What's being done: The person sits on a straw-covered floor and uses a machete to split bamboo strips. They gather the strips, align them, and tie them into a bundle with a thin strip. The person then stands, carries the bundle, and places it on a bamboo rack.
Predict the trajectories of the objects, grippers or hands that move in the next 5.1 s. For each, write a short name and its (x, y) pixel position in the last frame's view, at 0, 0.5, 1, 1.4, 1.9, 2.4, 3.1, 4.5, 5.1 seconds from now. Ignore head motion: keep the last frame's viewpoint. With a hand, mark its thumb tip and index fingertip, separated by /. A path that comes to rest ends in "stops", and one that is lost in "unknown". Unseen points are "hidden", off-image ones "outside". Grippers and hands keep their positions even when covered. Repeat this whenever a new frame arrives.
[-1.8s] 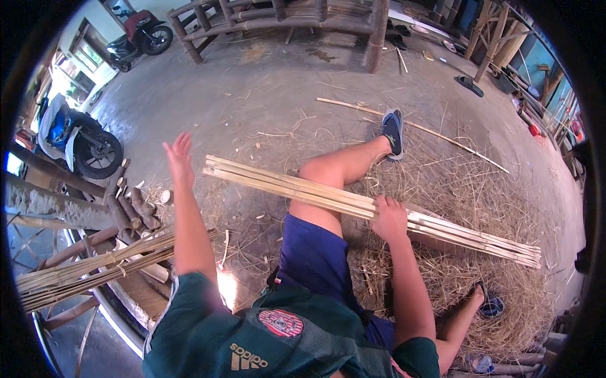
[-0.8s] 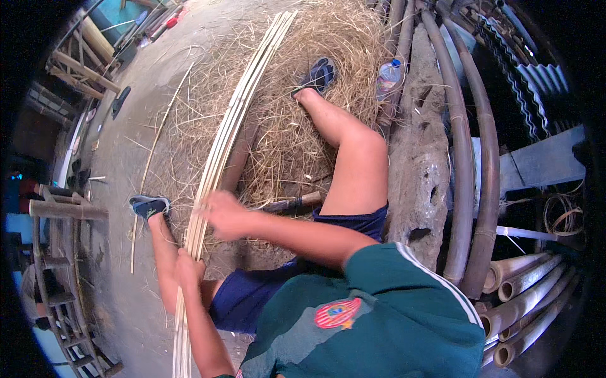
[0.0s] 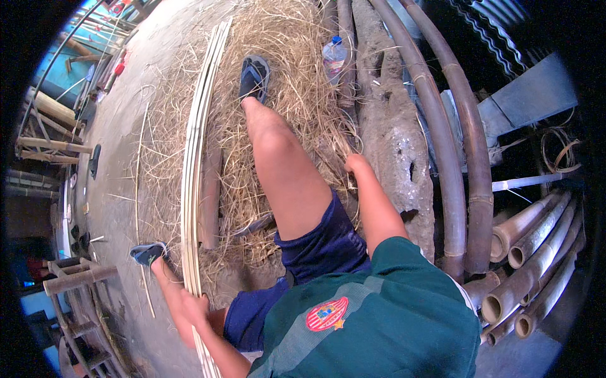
bundle of long bamboo strips: (190, 194) (192, 208) (194, 224) (196, 253) (197, 256) (198, 259) (198, 252) (193, 246) (193, 248)
thin bamboo tying strip: hidden (365, 163) (295, 119) (222, 249) (249, 225) (270, 247) (215, 250) (214, 276) (209, 268)
left hand: (201, 297)/(188, 293) (203, 295)/(191, 293) (205, 292)/(195, 290) (206, 291)/(196, 289) (208, 291)/(196, 289) (206, 291)/(197, 288) (208, 291)/(190, 284) (209, 282)/(196, 273) (209, 280)/(196, 271)
right hand: (348, 168)/(349, 164) (360, 114)/(360, 106) (275, 65)/(275, 56) (213, 236)/(211, 230) (262, 236)/(265, 232) (272, 240)/(277, 237) (211, 268)/(216, 267) (217, 281)/(230, 282) (210, 260)/(217, 255)

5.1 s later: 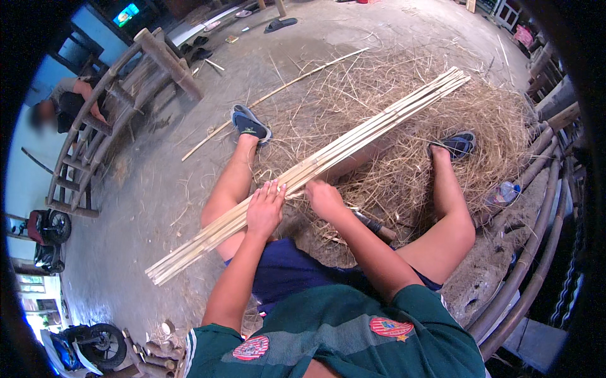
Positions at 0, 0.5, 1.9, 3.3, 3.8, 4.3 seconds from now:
thin bamboo tying strip: (294, 196) (296, 197) (290, 192) (275, 190) stops
left hand: (282, 202)/(284, 185) (281, 202)/(284, 185) (284, 201)/(285, 185) (272, 193)/(273, 190) (274, 197)/(270, 182) (278, 198)/(277, 187)
right hand: (304, 193)/(310, 196) (305, 196)/(306, 202) (296, 189)/(296, 194) (275, 199)/(278, 200) (274, 201)/(276, 207) (273, 200)/(275, 205)

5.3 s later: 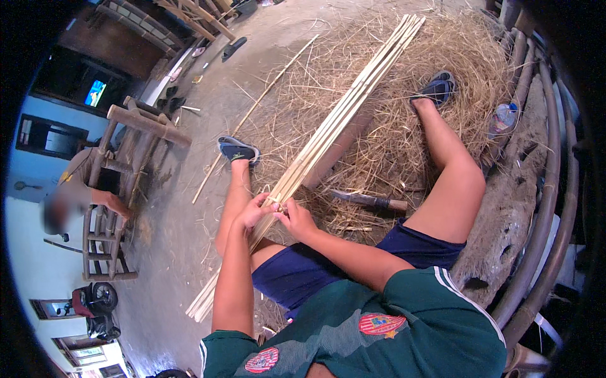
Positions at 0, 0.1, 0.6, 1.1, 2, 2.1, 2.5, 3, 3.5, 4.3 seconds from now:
bundle of long bamboo strips: (297, 170) (300, 170) (298, 165) (234, 117) (227, 153) (226, 153) (244, 153) (241, 174) (235, 146) (228, 109)
thin bamboo tying strip: (276, 202) (274, 201) (273, 201) (219, 130) (231, 149) (230, 150) (232, 166) (243, 172) (219, 165) (114, 260)
left hand: (278, 205)/(275, 197) (278, 204)/(276, 197) (277, 218)/(264, 189) (215, 159)/(212, 135) (229, 174)/(228, 168) (228, 175)/(227, 169) (228, 188)/(232, 171) (238, 199)/(240, 180) (215, 184)/(213, 165) (153, 298)/(147, 267)
right hand: (274, 214)/(285, 205) (274, 212)/(286, 204) (355, 203)/(359, 190) (476, 165)/(482, 154) (524, 190)/(524, 190) (504, 178)/(506, 174) (332, 253)/(349, 232) (382, 211)/(390, 205) (363, 68)/(379, 80) (281, 27)/(281, 34)

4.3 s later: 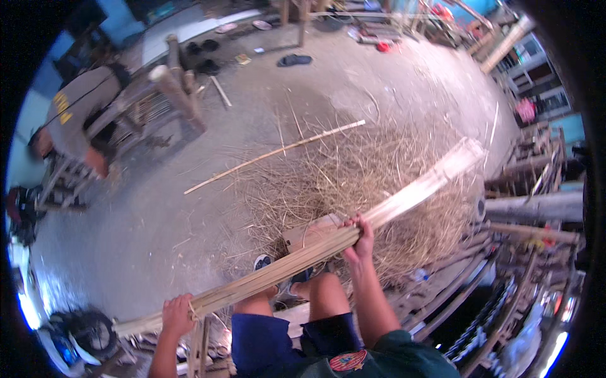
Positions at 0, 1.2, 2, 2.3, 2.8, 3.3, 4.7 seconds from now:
bundle of long bamboo strips: (308, 257) (345, 330) (517, 276) (509, 291) (528, 283) (531, 267) (487, 68)
thin bamboo tying strip: (193, 309) (140, 313) hidden hidden hidden (460, 158) (346, 30)
left hand: (195, 318)/(189, 294) (275, 298)/(266, 266) (473, 243)/(480, 222) (452, 268)/(459, 247) (483, 252)/(491, 238) (513, 273)/(524, 254) (186, 140)/(187, 143)

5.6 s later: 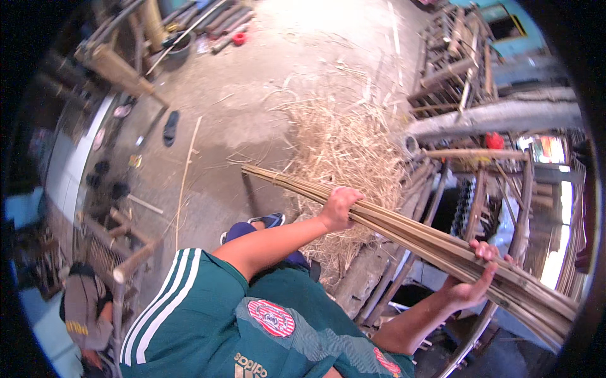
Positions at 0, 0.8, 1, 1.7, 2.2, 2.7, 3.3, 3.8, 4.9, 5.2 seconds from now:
bundle of long bamboo strips: (393, 225) (426, 229) (407, 190) (444, 191) (396, 224) (423, 238) (273, 304) (270, 341) outside outside
thin bamboo tying strip: (276, 178) (372, 133) (338, 85) (411, 118) (361, 112) (404, 144) (330, 166) hidden (269, 344) (289, 366)
left hand: (360, 216)/(362, 197) (412, 242)/(428, 227) (364, 183)/(379, 168) (415, 206)/(427, 192) (354, 225)/(381, 216) (385, 246)/(405, 238) (261, 263)/(285, 269) (248, 271)/(270, 292) (301, 184)/(302, 180) (305, 173)/(301, 167)
right hand: (492, 266)/(507, 254) (519, 355)/(525, 348) (498, 265)/(504, 264) (520, 224)/(532, 238) (520, 369)/(528, 354) (522, 348)/(543, 357) unknown

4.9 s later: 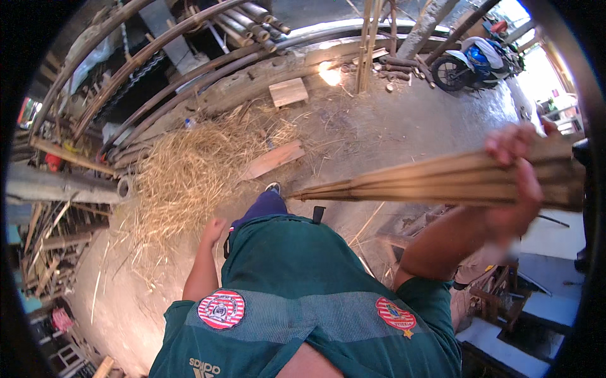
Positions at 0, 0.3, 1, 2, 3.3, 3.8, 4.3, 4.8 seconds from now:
bundle of long bamboo strips: (417, 183) (445, 148) (515, 113) (482, 41) outside (400, 14) (384, 26) outside
thin bamboo tying strip: (305, 195) (328, 112) hidden hidden hidden hidden (464, 84) hidden
left hand: (226, 221)/(224, 222) (219, 224)/(219, 230) (305, 109)/(302, 112) (474, 62)/(470, 55) (447, 10)/(441, 8) (447, 33)/(443, 32) (409, 27)/(405, 32) outside

